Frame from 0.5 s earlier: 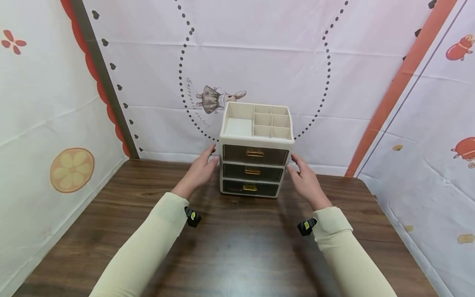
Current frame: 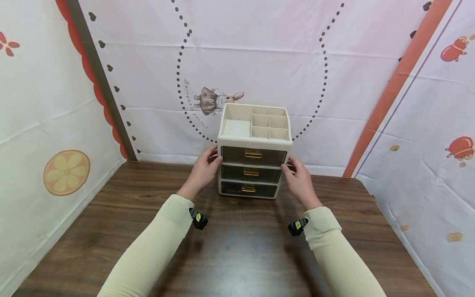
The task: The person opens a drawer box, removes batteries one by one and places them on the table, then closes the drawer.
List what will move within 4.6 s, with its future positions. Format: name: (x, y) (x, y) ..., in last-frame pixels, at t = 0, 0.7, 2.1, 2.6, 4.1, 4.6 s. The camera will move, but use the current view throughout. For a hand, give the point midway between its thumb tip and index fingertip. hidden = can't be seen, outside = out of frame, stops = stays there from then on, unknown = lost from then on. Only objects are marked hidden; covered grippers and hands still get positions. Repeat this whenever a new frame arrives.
left hand: (217, 149) (216, 151) (210, 158) stops
right hand: (281, 158) (278, 160) (277, 165) (279, 165) (245, 161) (240, 159)

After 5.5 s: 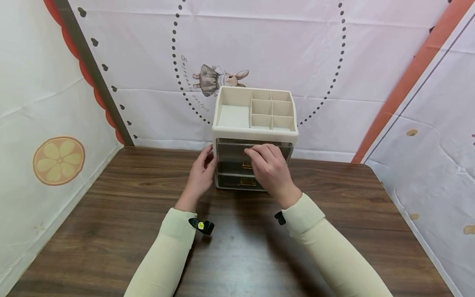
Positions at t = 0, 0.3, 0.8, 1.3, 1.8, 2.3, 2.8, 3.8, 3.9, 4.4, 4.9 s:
translucent drawer with gold handle: (253, 151) (254, 154) (254, 159) (255, 166) (255, 172) (255, 175) stops
right hand: (247, 151) (247, 156) (247, 167) (248, 176) (247, 186) (245, 191) (245, 191) (253, 187) (256, 182) (262, 170) (264, 171)

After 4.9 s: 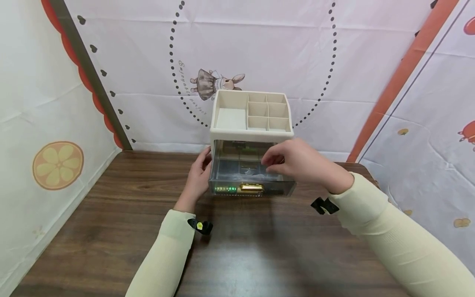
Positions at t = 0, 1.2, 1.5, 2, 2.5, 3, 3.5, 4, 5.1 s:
black battery: hidden hidden hidden (262, 173) (264, 163) (271, 155) (285, 150) (294, 150) (298, 158)
right hand: (261, 170) (274, 171) (272, 171) (260, 174) (257, 165) (264, 157) (281, 151) (291, 151) (294, 161)

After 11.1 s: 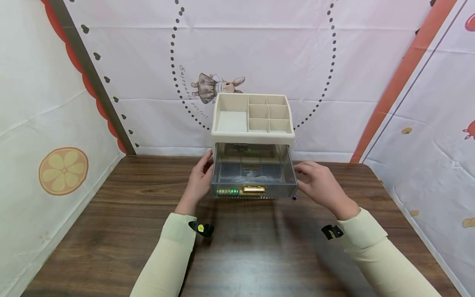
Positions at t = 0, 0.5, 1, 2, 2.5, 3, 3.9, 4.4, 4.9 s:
right hand: (289, 176) (293, 170) (297, 165) (290, 156) (281, 157) (267, 158) (246, 171) (242, 179) (242, 184)

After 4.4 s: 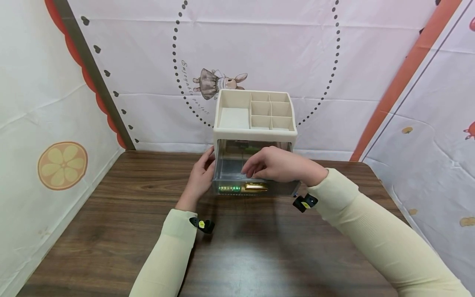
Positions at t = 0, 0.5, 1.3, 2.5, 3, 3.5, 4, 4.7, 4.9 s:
yellow battery: hidden hidden hidden (261, 168) (268, 161) (277, 158) (288, 156) (301, 155) (303, 156)
right hand: (244, 177) (244, 181) (248, 181) (259, 170) (265, 163) (273, 160) (286, 158) (300, 157) (301, 157)

